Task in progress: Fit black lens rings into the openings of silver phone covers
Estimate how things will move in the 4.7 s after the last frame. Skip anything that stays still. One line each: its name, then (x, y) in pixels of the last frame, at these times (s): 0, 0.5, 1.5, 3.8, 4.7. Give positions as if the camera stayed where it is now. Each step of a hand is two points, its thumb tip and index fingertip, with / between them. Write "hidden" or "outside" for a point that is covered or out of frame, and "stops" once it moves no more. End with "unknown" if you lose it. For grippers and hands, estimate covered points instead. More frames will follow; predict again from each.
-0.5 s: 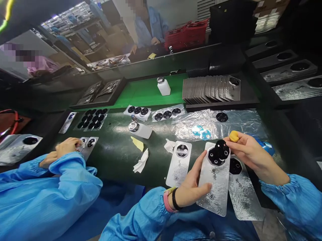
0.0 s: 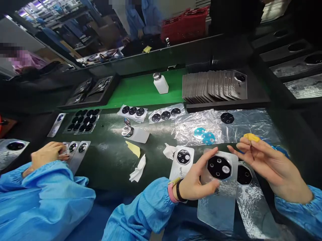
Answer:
silver phone cover with exposed lenses: (218, 189) (216, 191) (214, 185) hidden (211, 184)
black lens disc: (251, 148) (243, 147) (238, 151) (235, 132) (235, 132)
small white wiping cloth: (169, 151) (169, 151) (169, 151) (168, 152) (218, 182)
left hand: (221, 184)/(218, 147) (215, 187)/(211, 147) (215, 180)/(219, 156) unknown
right hand: (249, 140)/(251, 143) (240, 137)/(244, 140) (236, 141)/(239, 142) (170, 145)/(167, 147) (226, 187)/(216, 183)

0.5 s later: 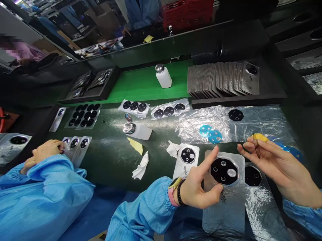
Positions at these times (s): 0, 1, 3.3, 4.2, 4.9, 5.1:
silver phone cover with exposed lenses: (224, 194) (223, 188) hidden (221, 188) stops
black lens disc: (256, 148) (250, 152) (244, 131) stops
small white wiping cloth: (173, 149) (173, 149) (171, 151) (227, 185) (236, 192) (239, 193)
left hand: (223, 189)/(218, 147) (223, 182)/(227, 157) unknown
right hand: (255, 137)/(256, 140) (250, 142)/(251, 142) (173, 142)/(170, 145) (235, 189)/(225, 186) (240, 193)/(221, 182) (240, 187)/(224, 184)

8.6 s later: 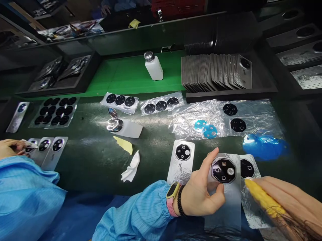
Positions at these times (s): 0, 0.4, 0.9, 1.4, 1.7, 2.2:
silver phone cover with exposed lenses: (223, 193) (225, 196) (225, 200) (225, 200) (226, 201) (225, 199)
left hand: (221, 189)/(218, 147) (224, 188)/(217, 146) (226, 193)/(221, 150) (224, 192)/(224, 152) (223, 192)/(225, 153) (223, 190)/(222, 150)
right hand: (265, 200)/(250, 192) (251, 169)/(240, 172) (232, 176)/(216, 171) (232, 176)/(216, 172) (233, 174)/(219, 167) unknown

